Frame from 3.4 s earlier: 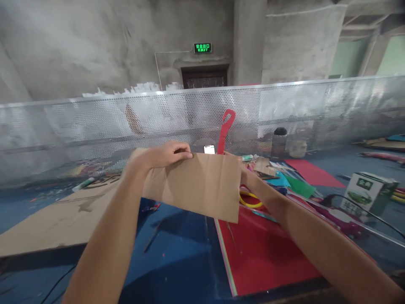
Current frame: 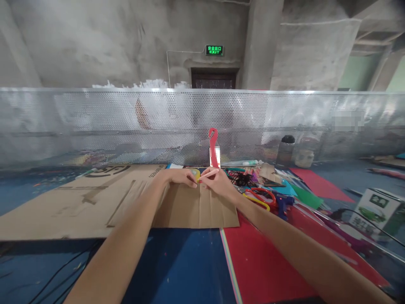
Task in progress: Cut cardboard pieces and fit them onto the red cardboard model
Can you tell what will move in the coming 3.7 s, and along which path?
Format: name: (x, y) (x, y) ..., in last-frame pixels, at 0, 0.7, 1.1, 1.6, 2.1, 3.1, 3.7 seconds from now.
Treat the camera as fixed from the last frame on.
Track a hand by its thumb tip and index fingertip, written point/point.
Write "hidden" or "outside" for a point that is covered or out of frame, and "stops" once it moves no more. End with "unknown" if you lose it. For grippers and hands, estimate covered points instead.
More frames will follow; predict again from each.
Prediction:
pink pen: (208, 174) (210, 175) (234, 156) (234, 168) (234, 170) (230, 172) (231, 172)
left hand: (196, 188)/(195, 190) (196, 187)/(197, 189) (199, 184)/(199, 183) (200, 183)/(204, 179) (199, 184)/(198, 182) (202, 182)/(204, 178) (207, 181)/(206, 180)
right hand: (200, 179)/(202, 182) (202, 179)/(204, 182) (225, 153)/(223, 155) (227, 175)/(227, 172) (228, 177)/(227, 172) (226, 174)/(223, 173) (227, 174)/(223, 174)

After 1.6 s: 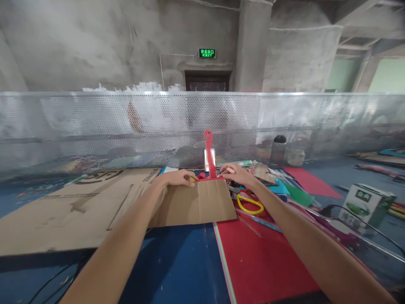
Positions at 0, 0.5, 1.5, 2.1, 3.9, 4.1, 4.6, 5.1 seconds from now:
rectangular brown cardboard piece: (194, 203) (194, 204) (194, 202) (194, 202) (198, 203) (202, 206) stops
red cardboard model: (211, 162) (211, 162) (209, 160) (211, 159) (218, 158) stops
pink pen: (228, 170) (229, 171) (225, 173) (226, 173) hidden hidden (242, 173) (240, 173)
left hand: (195, 186)/(199, 182) (194, 187)/(194, 185) (197, 185)/(199, 181) (202, 184)/(201, 182) (203, 182)/(201, 183) (208, 186)/(205, 186) (212, 184)/(207, 186) (208, 192)/(205, 186)
right hand: (222, 177)/(221, 174) (223, 179)/(221, 174) (221, 176)/(217, 175) (222, 176)/(218, 176) (243, 188)/(238, 184) (249, 183)/(246, 179) (235, 183)/(234, 178) (233, 183)/(233, 178)

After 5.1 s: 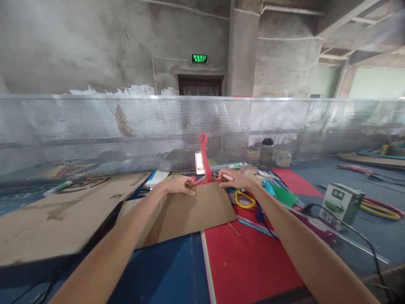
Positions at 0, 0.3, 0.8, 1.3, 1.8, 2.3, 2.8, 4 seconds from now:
pink pen: (227, 177) (228, 177) (229, 177) (218, 169) (202, 178) (201, 179) (202, 179) (222, 172)
right hand: (221, 186)/(221, 181) (224, 189)/(222, 182) (225, 190)/(222, 182) (209, 171)/(204, 172) (194, 185)/(195, 187) (195, 185)/(196, 189) (195, 185)/(196, 188) (212, 174)/(212, 172)

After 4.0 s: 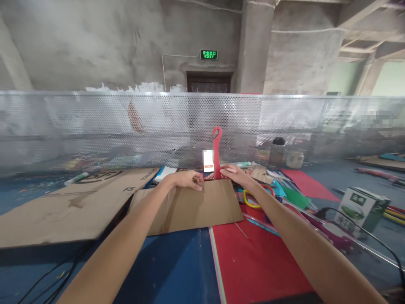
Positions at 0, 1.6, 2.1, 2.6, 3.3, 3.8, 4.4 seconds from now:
rectangular brown cardboard piece: (195, 207) (168, 183) (174, 203) (189, 199) (214, 247) (217, 247) (223, 248)
red cardboard model: (216, 159) (198, 161) (193, 141) (190, 159) stops
pink pen: (230, 170) (204, 154) (205, 157) (205, 160) (207, 171) (201, 179) (200, 180)
left hand: (202, 192)/(201, 186) (166, 150)/(167, 152) (176, 167)/(178, 164) (180, 170)/(179, 170) (188, 196)/(183, 196) (191, 202)/(185, 197) (193, 200)/(188, 195)
right hand: (221, 171)/(220, 169) (194, 152)/(195, 155) (195, 153)/(193, 154) (196, 156)/(199, 160) (202, 178)/(203, 174) (190, 185)/(196, 185) (191, 184)/(193, 186)

